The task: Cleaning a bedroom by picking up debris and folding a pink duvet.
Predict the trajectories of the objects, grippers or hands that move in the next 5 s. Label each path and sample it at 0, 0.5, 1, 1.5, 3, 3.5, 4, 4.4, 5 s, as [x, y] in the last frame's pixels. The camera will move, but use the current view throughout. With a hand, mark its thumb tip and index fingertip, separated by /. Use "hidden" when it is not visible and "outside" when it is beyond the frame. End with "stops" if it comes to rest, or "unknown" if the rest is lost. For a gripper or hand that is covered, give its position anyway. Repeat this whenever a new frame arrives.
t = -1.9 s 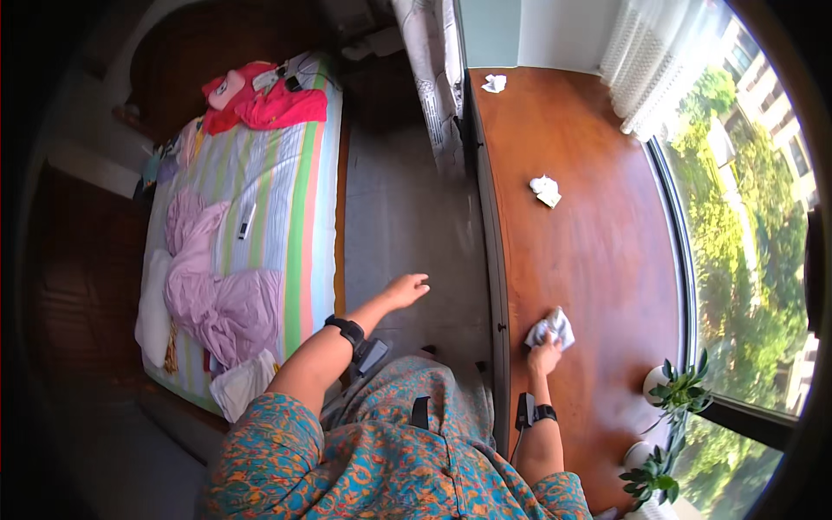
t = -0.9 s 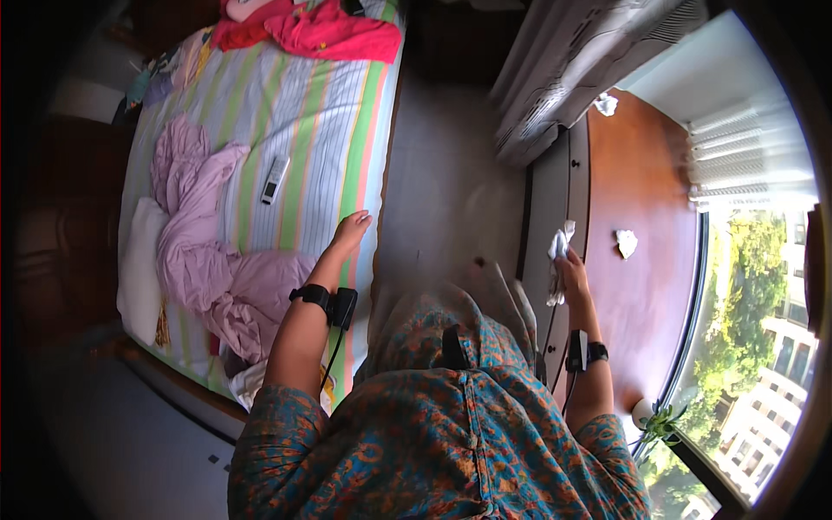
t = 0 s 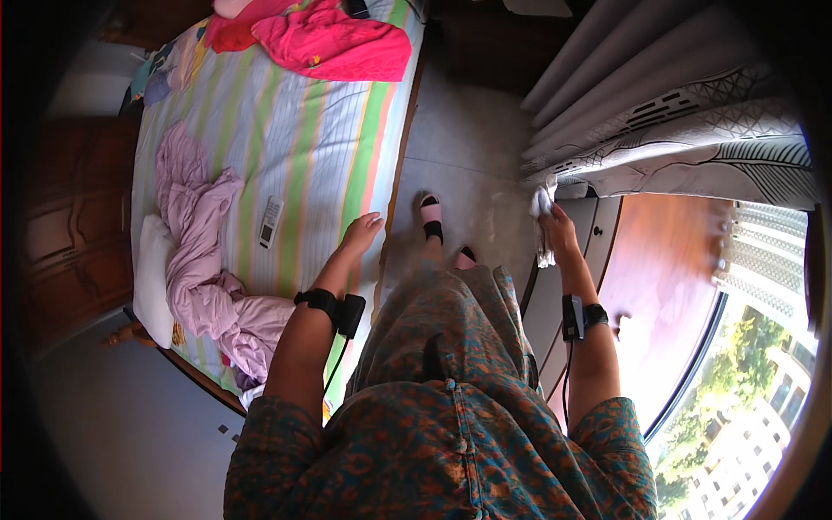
white-grey cleaning cloth: [543, 218] [545, 211] [490, 137] [484, 141] [486, 156] [490, 154] [482, 116] [492, 62] [456, 21]
small white scrap: hidden [442, 194] [442, 194] [442, 194] [440, 201] [447, 181] [427, 141] [387, 85] hidden
left hand: [383, 220]/[379, 216] [434, 184]/[427, 180] [448, 191]/[443, 189] [446, 191]/[447, 185] [449, 206]/[443, 201] [450, 181]/[447, 179] [426, 132]/[430, 139] [376, 69]/[386, 73] [333, 32]/[334, 26]
right hand: [541, 217]/[543, 204] [544, 212]/[544, 201] [491, 140]/[491, 135] [484, 141]/[486, 138] [487, 155]/[486, 152] [492, 151]/[493, 148] [485, 113]/[482, 107] [497, 56]/[491, 51] [458, 13]/[460, 14]

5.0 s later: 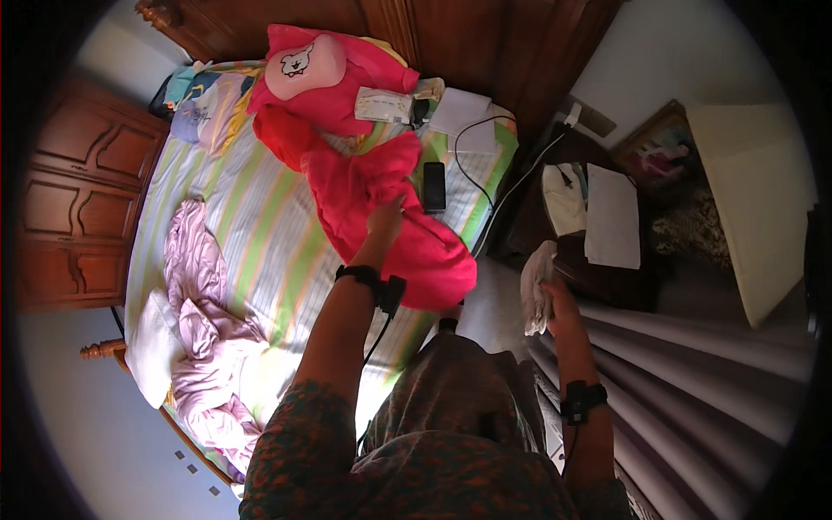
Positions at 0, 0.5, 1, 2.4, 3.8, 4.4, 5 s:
white-grey cleaning cloth: [536, 283] [513, 260] [510, 255] [519, 260] [514, 254] [524, 260] [539, 299]
bright pink-red garment: [387, 221] [375, 226] [365, 237] [364, 224] [370, 208] stops
twisted white tissue scraps: hidden hidden hidden hidden [409, 170] [411, 171] [532, 200]
left hand: [398, 209]/[402, 196] [367, 227]/[362, 229] [366, 215]/[360, 210] [401, 230]/[395, 230] [414, 182]/[416, 178] [409, 178]/[405, 171] [525, 200]/[529, 197]
right hand: [543, 282]/[543, 267] [519, 256]/[518, 244] [516, 252]/[514, 240] [523, 255]/[523, 245] [517, 251]/[517, 242] [526, 257]/[526, 247] [544, 295]/[543, 284]

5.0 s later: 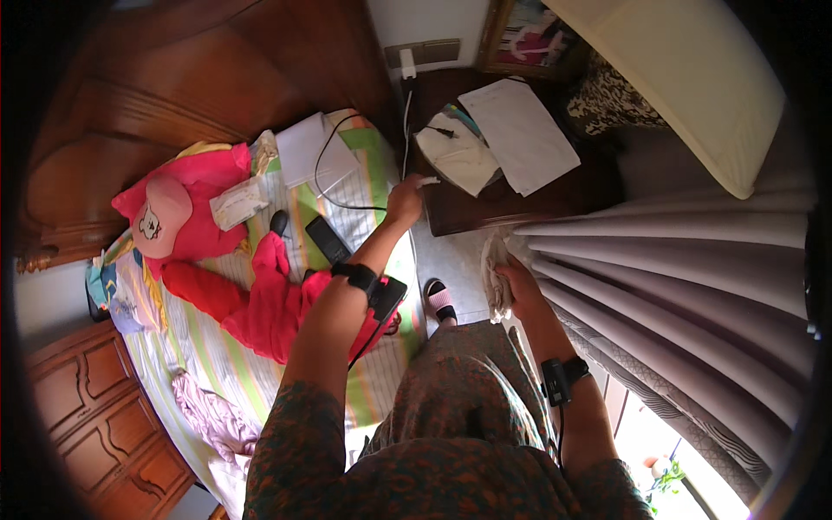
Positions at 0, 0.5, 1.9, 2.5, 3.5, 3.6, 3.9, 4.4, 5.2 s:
white-grey cleaning cloth: [495, 273] [522, 279] [532, 298] [582, 411] [601, 434] [601, 434] [602, 432] [621, 416] [605, 407]
twisted white tissue scraps: [426, 181] [444, 151] [453, 201] [585, 367] [645, 372] [646, 370] [648, 380] stops
left hand: [420, 187]/[421, 180] [448, 161]/[446, 157] [454, 218]/[460, 204] [585, 380]/[579, 382] [645, 382]/[640, 380] [646, 381]/[641, 379] [650, 395]/[655, 369] [635, 375]/[632, 375] [555, 385]/[546, 393]
right hand: [497, 268]/[491, 254] [525, 283]/[522, 268] [533, 298]/[530, 280] [585, 413]/[588, 399] [604, 439]/[607, 431] [604, 439]/[607, 431] [607, 436]/[609, 428] [626, 418]/[628, 408] [616, 405]/[612, 391]

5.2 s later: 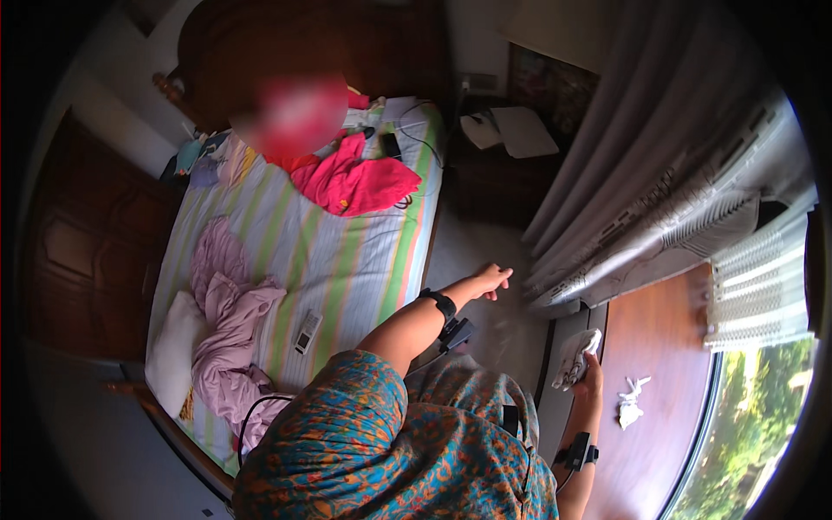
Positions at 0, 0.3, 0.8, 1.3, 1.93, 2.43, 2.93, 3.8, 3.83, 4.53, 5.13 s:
white-grey cleaning cloth: [576, 359] [570, 344] [535, 294] [514, 240] [511, 195] [509, 205] [483, 186] [485, 187] [482, 185] [517, 256] [497, 352]
crumpled yellowish wrapper: [378, 106] [378, 106] [378, 106] [378, 106] [378, 106] [378, 106] [378, 108] [428, 120] [427, 120] [527, 218] [633, 372]
left hand: [514, 270]/[506, 286] [467, 256]/[464, 268] [410, 235]/[411, 242] [395, 199]/[395, 203] [400, 134]/[397, 141] [385, 127]/[381, 127] [382, 128]/[379, 124] [424, 120]/[426, 122] [426, 122]/[429, 122] [530, 212]/[509, 219] [641, 381]/[647, 365]
right hand: [587, 353]/[585, 342] [577, 336]/[570, 329] [544, 286]/[539, 281] [520, 228]/[513, 227] [516, 185]/[515, 187] [515, 195]/[515, 200] [487, 179]/[487, 185] [487, 177]/[488, 179] [486, 176]/[486, 178] [523, 255]/[526, 254] [510, 355]/[516, 353]

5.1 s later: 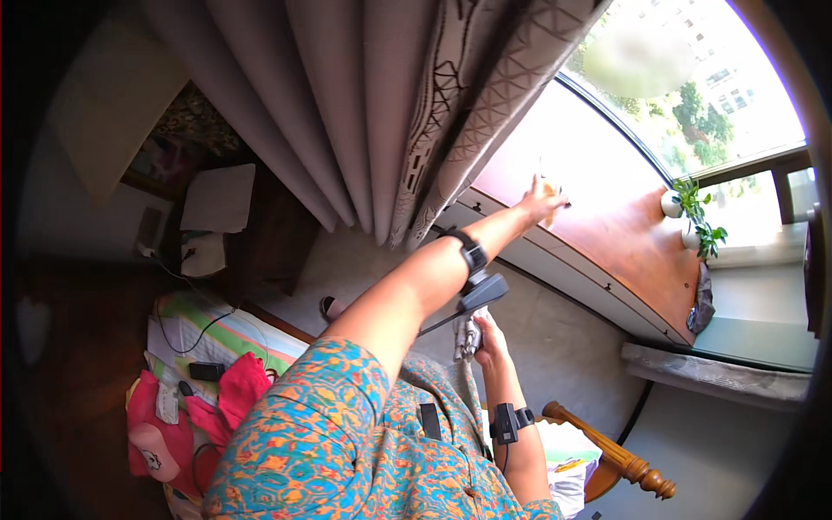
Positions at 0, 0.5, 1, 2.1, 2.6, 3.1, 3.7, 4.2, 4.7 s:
white-grey cleaning cloth: [467, 330] [434, 301] [369, 289] [321, 274] [306, 276] [291, 278] [298, 264] [286, 259] [272, 244]
stack of white papers: [218, 198] [218, 198] [218, 198] [228, 202] [214, 209] [231, 249] [211, 234] [189, 231] [172, 272]
cream pouch with teal edge: [203, 253] [203, 253] [203, 253] [203, 253] [203, 253] [212, 278] [196, 264] hidden hidden
black cable: [175, 351] [175, 351] [175, 351] [175, 351] [175, 351] [175, 351] [175, 351] [183, 334] hidden
left hand: [569, 198]/[546, 177] [435, 255]/[432, 261] [259, 237]/[261, 239] [232, 211]/[236, 217] [210, 228]/[214, 228] [247, 282]/[242, 280] [214, 249]/[217, 252] [182, 250]/[188, 245] [162, 296]/[164, 284]
right hand: [475, 317]/[472, 309] [438, 297]/[431, 286] [368, 279]/[361, 275] [322, 265]/[319, 262] [304, 265]/[303, 263] [285, 270]/[286, 267] [293, 256]/[294, 254] [280, 254]/[281, 250] [264, 239]/[269, 233]

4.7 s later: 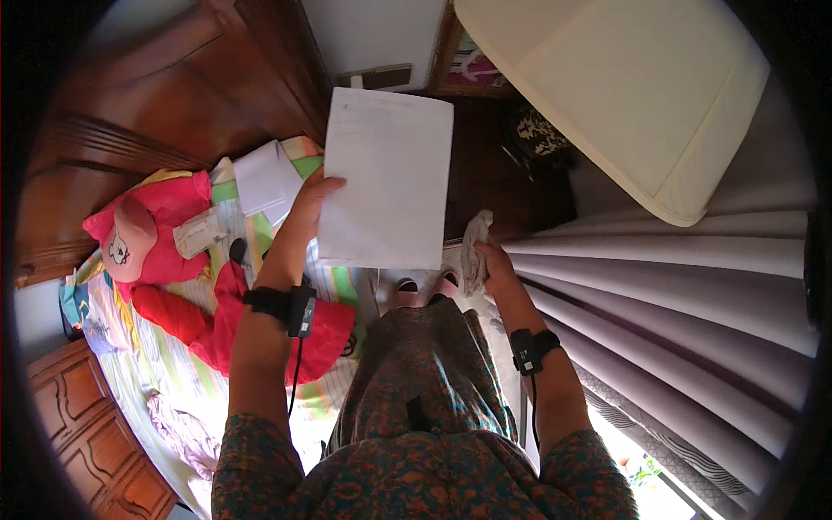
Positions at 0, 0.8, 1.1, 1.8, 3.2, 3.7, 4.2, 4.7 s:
white-grey cleaning cloth: [474, 250] [474, 227] [447, 199] [482, 195] [469, 204] [384, 285] [360, 415] [412, 515]
stack of white papers: [386, 179] [247, 262] [237, 267] stops
left hand: [343, 182]/[353, 165] [220, 289]/[210, 288] [258, 251]/[241, 236] [405, 221]/[416, 202] [390, 231]/[393, 218] [351, 360]/[344, 351] [412, 451]/[407, 447] outside/[400, 515]
right hand: [477, 243]/[479, 233] [466, 233]/[476, 219] [444, 202]/[456, 189] [490, 219]/[482, 197] [476, 227]/[462, 210] [400, 283]/[384, 283] [357, 418]/[348, 411] [402, 518]/[399, 513]

